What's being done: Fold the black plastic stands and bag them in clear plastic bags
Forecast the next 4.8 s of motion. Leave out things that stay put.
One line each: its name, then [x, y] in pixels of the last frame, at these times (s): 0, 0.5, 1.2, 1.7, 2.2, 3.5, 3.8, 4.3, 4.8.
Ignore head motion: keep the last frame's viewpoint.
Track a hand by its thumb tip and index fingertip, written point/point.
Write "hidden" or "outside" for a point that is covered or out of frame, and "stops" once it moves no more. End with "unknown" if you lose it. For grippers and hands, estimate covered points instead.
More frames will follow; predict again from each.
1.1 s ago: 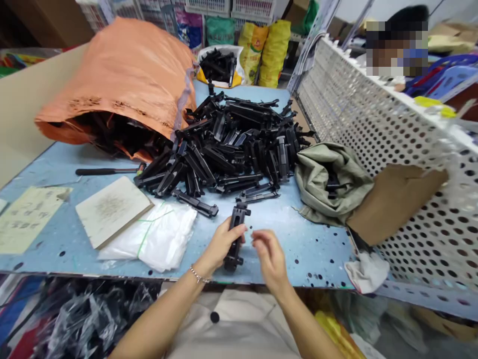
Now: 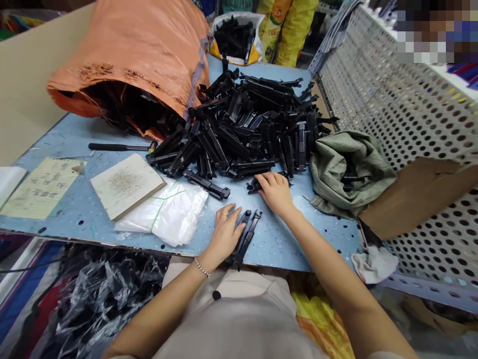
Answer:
black plastic stand: [245, 239] [253, 223] stops
black plastic stand: [265, 183] [283, 208] [245, 221] [220, 220] [231, 230] [236, 221] stops
black plastic stand: [252, 169] [254, 174] [259, 171] [259, 171] [251, 182] [226, 207] [220, 207] [212, 211] [235, 232]
left hand: [242, 223]/[243, 210] [246, 195]/[251, 182] [256, 225]/[250, 200] [223, 215]/[223, 201] [234, 221]/[227, 202] [234, 214]/[229, 194] [224, 199]/[229, 203] [219, 208]/[210, 196] [230, 219]/[228, 206]
right hand: [263, 189]/[257, 176] [264, 208]/[263, 194] [257, 208]/[260, 211] [229, 234]/[234, 243] [256, 183]/[249, 175] [229, 232]/[229, 248] [230, 234]/[230, 242] [229, 230]/[232, 230] [296, 170]/[297, 164]

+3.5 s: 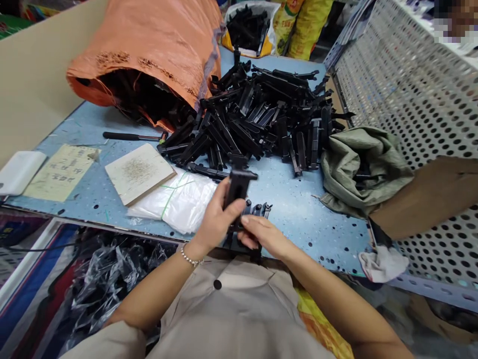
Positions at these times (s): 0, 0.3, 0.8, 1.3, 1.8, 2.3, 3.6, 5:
black plastic stand: [261, 217] [261, 217] [261, 217] [261, 217] [261, 217] [261, 217] [261, 217] [283, 235]
black plastic stand: [237, 197] [231, 198] [221, 202] [243, 224] [249, 222] [256, 220] stops
black plastic stand: hidden hidden [298, 156] [306, 157] [254, 205] [236, 209] [243, 211] [243, 211]
black plastic stand: hidden hidden hidden hidden [315, 176] [315, 176] [256, 202] [230, 215]
left hand: [246, 203]/[240, 185] [236, 190]/[239, 194] [229, 199]/[220, 188] [238, 211]/[237, 198] [264, 201]/[262, 193] [246, 190]/[248, 199] [272, 213]/[256, 194] [234, 208]/[223, 193]
right hand: [239, 222]/[238, 238] [240, 225]/[239, 233] [238, 221]/[241, 222] [306, 166]/[307, 160] [263, 220]/[257, 226] [251, 207]/[249, 213] [274, 210]/[274, 199] [287, 225]/[293, 209]

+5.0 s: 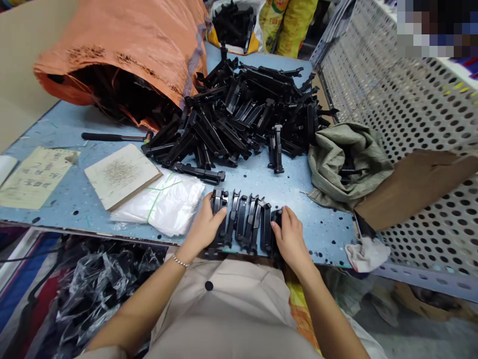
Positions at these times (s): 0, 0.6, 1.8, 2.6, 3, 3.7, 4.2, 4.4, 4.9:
black plastic stand: [272, 231] [280, 223] stops
black plastic stand: [231, 218] [231, 218] [231, 218] [231, 218] [231, 218] [211, 228] [218, 208] [176, 199] [160, 190]
black plastic stand: [218, 214] [220, 226] [198, 185] [188, 217] [147, 221] [130, 292] hidden hidden hidden
clear plastic bag: hidden hidden [158, 204] [161, 218] [149, 215] [131, 286] hidden hidden hidden
clear plastic bag: hidden hidden hidden hidden hidden hidden [173, 204] [170, 208] [158, 213]
left hand: [222, 207]/[212, 192] [213, 212]/[217, 200] [150, 207]/[149, 209] [159, 223]/[159, 191] [162, 263]/[172, 236] [141, 295]/[135, 307] [169, 200]/[165, 205] [167, 204]/[162, 206] [155, 205]/[142, 207]
right hand: [276, 221]/[282, 205] [226, 251]/[228, 218] [205, 196]/[204, 198] [202, 221]/[195, 232] [174, 250]/[171, 238] [229, 214]/[219, 212] [232, 229]/[225, 212] [196, 215]/[186, 213] [185, 205]/[179, 205]

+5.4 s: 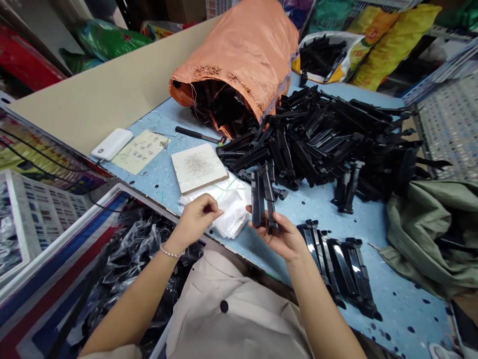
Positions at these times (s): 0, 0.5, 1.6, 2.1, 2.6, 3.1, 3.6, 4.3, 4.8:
black plastic stand: [311, 249] [311, 249] [311, 249] [315, 251] [280, 242] [291, 241] [246, 198] [250, 228] [192, 252]
black plastic stand: [263, 199] [261, 206] [256, 220] [157, 276] [152, 259] hidden hidden hidden hidden
clear plastic bag: [230, 213] [231, 214] [245, 224] [161, 263] [153, 256] hidden hidden hidden hidden
clear plastic bag: hidden hidden hidden hidden hidden [237, 212] [228, 218] [228, 221] [185, 242]
left hand: [223, 212]/[219, 212] [230, 210]/[221, 209] [225, 249]/[248, 237] [154, 293]/[166, 279] [159, 258]/[147, 268] [235, 209]/[231, 212] [233, 208]/[224, 205] [223, 213]/[239, 196] [186, 283]/[199, 270]
right hand: [267, 215]/[255, 211] [263, 225]/[247, 218] [266, 228]/[253, 237] [299, 238]/[296, 225] [282, 264]/[268, 263] [293, 254]/[296, 253] [245, 208]/[238, 208] [259, 242]/[252, 243] [270, 257]/[262, 240]

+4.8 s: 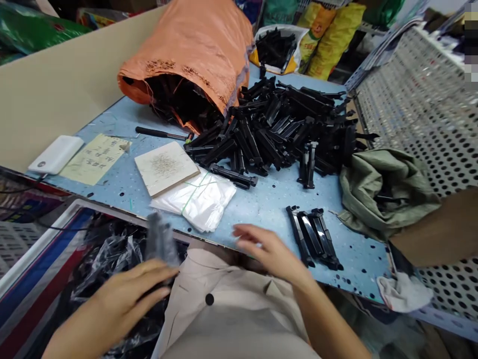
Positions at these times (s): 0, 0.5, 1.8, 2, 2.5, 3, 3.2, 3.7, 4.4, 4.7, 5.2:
black plastic stand: [323, 237] [323, 237] [323, 237] [323, 237] [323, 237] [323, 237] [323, 237] [323, 237] [318, 230] [303, 225] [298, 225]
black plastic stand: [301, 235] [276, 231] [229, 183] [215, 185] [228, 189] [225, 190] [238, 191] [233, 226] [119, 286] [123, 280] hidden
black plastic stand: [161, 249] [123, 280] hidden hidden hidden hidden hidden hidden hidden hidden hidden
clear plastic bag: [161, 244] [124, 277] hidden hidden hidden hidden hidden hidden hidden hidden hidden
clear plastic bag: hidden hidden [202, 205] [204, 212] [208, 209] [209, 213] [209, 209] [209, 210] [125, 283] [125, 279] hidden
left hand: [166, 284]/[179, 268] [137, 278]/[125, 291] [197, 201]/[184, 200] [209, 206]/[195, 206] [208, 206]/[202, 204] [201, 212]/[210, 209] [197, 207]/[210, 199] [205, 213]/[218, 186] [124, 289]/[131, 282] [127, 279]/[123, 289] [213, 204]/[210, 207]
right hand: [246, 240]/[239, 226] [285, 227]/[279, 216] [230, 202]/[227, 200] [221, 203]/[219, 205] [229, 205]/[224, 207] [231, 207]/[226, 208] [237, 209]/[231, 208] [248, 237]/[243, 244] [297, 220]/[305, 207] [291, 233]/[278, 230] [299, 237]/[305, 233]

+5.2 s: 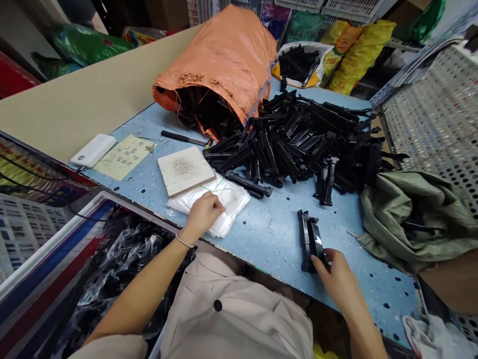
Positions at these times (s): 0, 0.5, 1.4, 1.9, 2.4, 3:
black plastic stand: [311, 242] [236, 198] [247, 196] [243, 218] [254, 227] [238, 223]
left hand: [225, 210]/[222, 213] [222, 210]/[211, 206] [204, 206]/[217, 195] [208, 211]/[218, 192] [211, 212]/[220, 193] [213, 221]/[225, 196]
right hand: [312, 255]/[318, 251] [236, 214]/[229, 212] [247, 217]/[241, 219] [250, 234]/[236, 243] [268, 247]/[264, 240] [241, 233]/[239, 241]

